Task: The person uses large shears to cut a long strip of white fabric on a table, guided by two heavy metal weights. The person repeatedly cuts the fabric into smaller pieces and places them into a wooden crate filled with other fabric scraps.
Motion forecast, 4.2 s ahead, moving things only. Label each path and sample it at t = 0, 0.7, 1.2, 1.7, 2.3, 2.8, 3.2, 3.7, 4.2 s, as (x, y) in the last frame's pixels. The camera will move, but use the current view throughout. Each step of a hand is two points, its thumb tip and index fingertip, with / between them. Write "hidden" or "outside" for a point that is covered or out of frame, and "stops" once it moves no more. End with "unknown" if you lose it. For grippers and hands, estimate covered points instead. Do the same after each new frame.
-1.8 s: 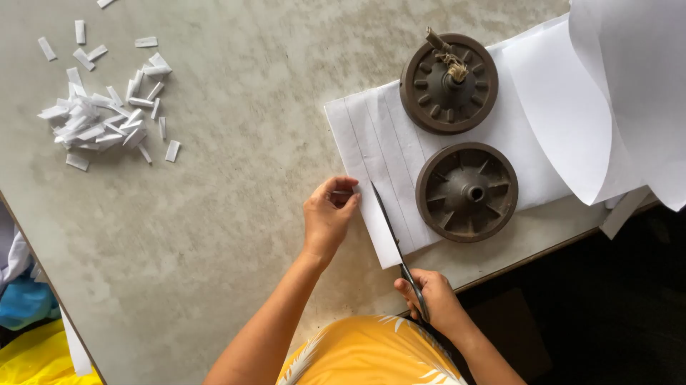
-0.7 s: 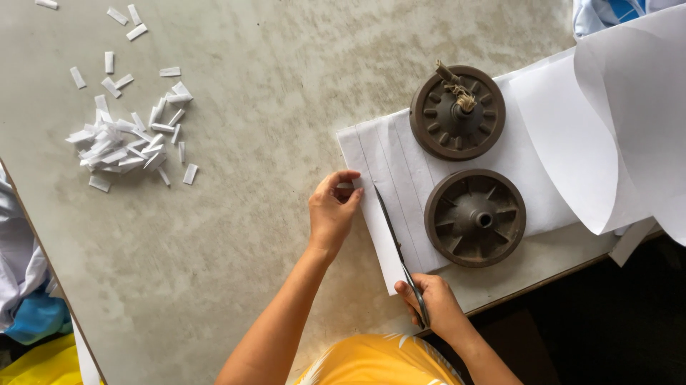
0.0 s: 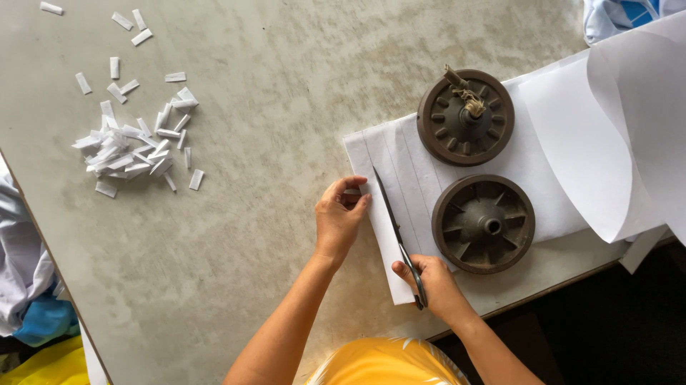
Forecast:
large black shears: (402, 246) (399, 238) (392, 213) (391, 207) (292, 278) (221, 239) (220, 206) (211, 195) (139, 152)
long white fabric strip: (379, 219) (381, 220) (380, 223) (378, 225) (128, 350) (37, 331) (62, 275) (90, 289) (155, 317)
left hand: (368, 197)/(366, 184) (360, 175)/(362, 161) (362, 178)/(360, 159) (358, 179)/(356, 157) (116, 322)/(166, 271) (21, 298)/(68, 243) (51, 242)/(88, 196) (92, 242)/(105, 211) (150, 377)/(156, 382)
right hand: (391, 263)/(419, 282) (388, 254)/(420, 268) (379, 223)/(400, 247) (385, 226)/(404, 245) (315, 329)/(339, 303) (231, 276)/(269, 262) (226, 235)/(262, 229) (218, 223)/(238, 226) (183, 225)/(182, 204)

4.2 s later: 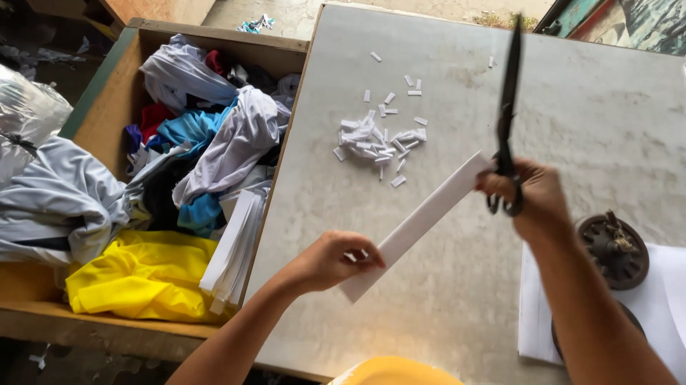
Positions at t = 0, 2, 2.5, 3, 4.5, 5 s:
large black shears: (505, 134) hidden (478, 331) outside (598, 306) outside
round ribbed metal weight with hollow hub: (595, 334) (595, 334) (595, 334) (595, 334) (618, 331) (639, 327)
long white fabric strip: (418, 225) (244, 237) (239, 233) stops
small white fabric scrap: hidden (230, 291) (309, 146) (340, 138) stops
left hand: (370, 265)/(382, 267) (221, 292)/(236, 270) (305, 150)/(310, 141) (464, 265)/(463, 253) (525, 331)/(531, 313) (533, 341)/(538, 326)

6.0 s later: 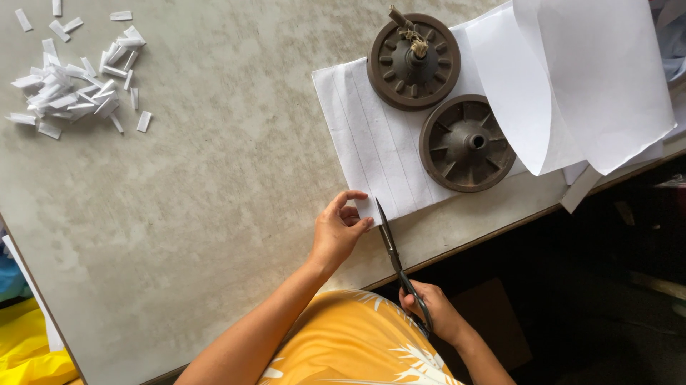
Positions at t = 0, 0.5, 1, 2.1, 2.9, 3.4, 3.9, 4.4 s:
large black shears: (400, 271) (400, 271) (399, 267) (397, 261) (395, 250) (390, 235) (387, 227) (385, 212)
left hand: (371, 220)/(367, 201) (371, 220)/(368, 200) (373, 220)/(368, 202) (372, 221)/(368, 197) (360, 196)/(360, 175) (361, 195)/(360, 174) (344, 157)/(344, 140) (345, 156)/(345, 139)
right hand: (410, 296)/(408, 308) (409, 295)/(407, 307) (403, 294)/(407, 306) (394, 280)/(406, 297) (392, 270)/(408, 290) (385, 253)/(401, 274) (381, 244)/(398, 266) (375, 227)/(394, 249)

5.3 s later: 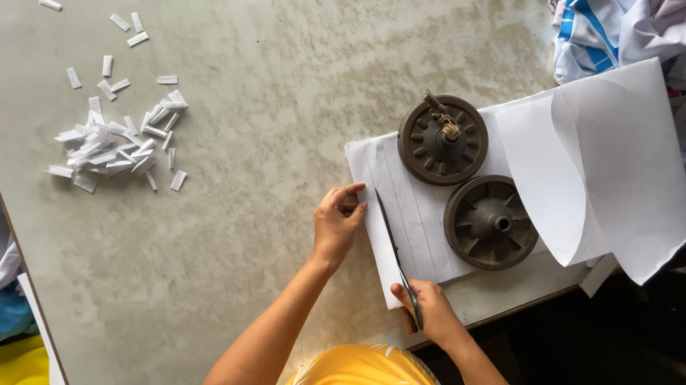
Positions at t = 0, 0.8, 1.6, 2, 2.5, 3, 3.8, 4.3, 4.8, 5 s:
large black shears: (399, 266) (394, 249) (387, 216) (385, 213) (361, 260) (248, 315) (204, 235) (203, 225) (117, 200) (136, 157)
long white fabric strip: (375, 225) (377, 226) (377, 229) (377, 227) (237, 301) outside (21, 309) (31, 294) (100, 341) (119, 324)
left hand: (365, 205)/(366, 187) (360, 180)/(358, 165) (358, 181)/(356, 163) (357, 182)/(357, 162) (237, 247)/(260, 216) outside/(102, 331) (11, 271)/(65, 226) (22, 261)/(71, 220) (89, 327)/(82, 310) outside
right hand: (390, 284)/(410, 312) (384, 263)/(399, 288) (377, 227)/(397, 257) (376, 225)/(395, 251) (369, 290)/(385, 297) (260, 362)/(297, 338) (213, 266)/(244, 267) (219, 254)/(239, 254) (130, 253)/(144, 232) (156, 219)/(163, 204)

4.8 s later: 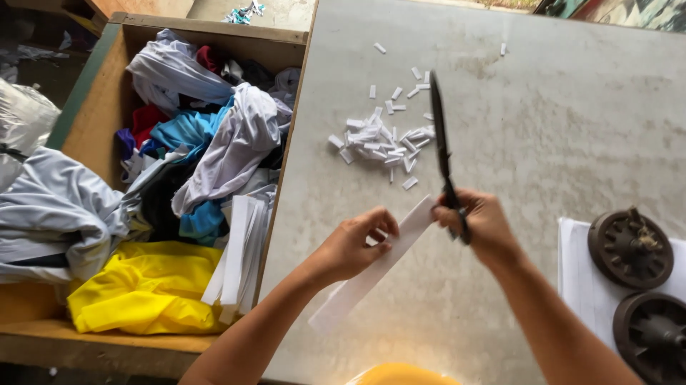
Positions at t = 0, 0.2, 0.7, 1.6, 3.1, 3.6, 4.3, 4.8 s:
large black shears: (446, 176) (501, 156) (450, 307) (414, 294) outside (655, 319) outside (614, 219)
round ribbed metal weight with hollow hub: (657, 335) (657, 335) (657, 335) (657, 335) (657, 335) (678, 335) outside outside
long white fabric strip: (375, 265) (413, 258) (387, 191) (396, 184) hidden hidden hidden hidden
left hand: (387, 250)/(393, 236) (361, 308)/(375, 302) (341, 262)/(365, 249) (346, 265)/(368, 250) (453, 201)/(458, 190) (562, 334)/(575, 275) (590, 350)/(591, 285) (573, 348)/(588, 284)
right hand: (432, 214)/(439, 205) (475, 199)/(482, 192) (484, 349)/(474, 342) (433, 337)/(454, 331) outside (678, 356)/outside outside (635, 247)/(645, 236)

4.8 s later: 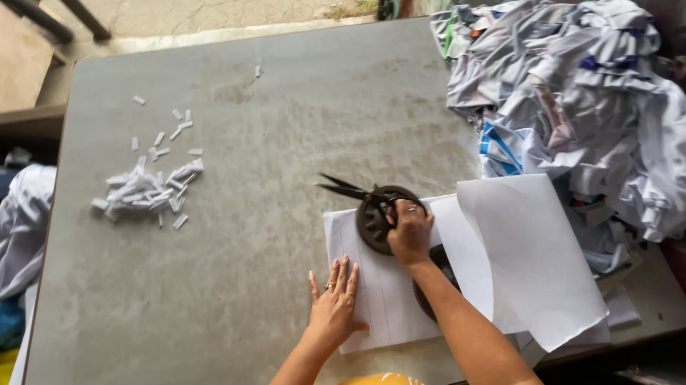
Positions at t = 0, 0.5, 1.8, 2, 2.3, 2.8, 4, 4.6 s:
large black shears: (371, 198) (415, 256) outside outside outside outside outside (363, 378)
round metal weight with rope: (391, 219) (412, 214) stops
left hand: (367, 327)/(356, 265) (348, 317)/(348, 272) (342, 338)/(337, 286) (342, 339)/(337, 288) (343, 338)/(337, 289) (343, 338)/(337, 289) (345, 338)/(340, 295) (345, 339)/(341, 295)
right hand: (394, 217)/(397, 205) (401, 287)/(413, 289) outside outside outside outside outside outside

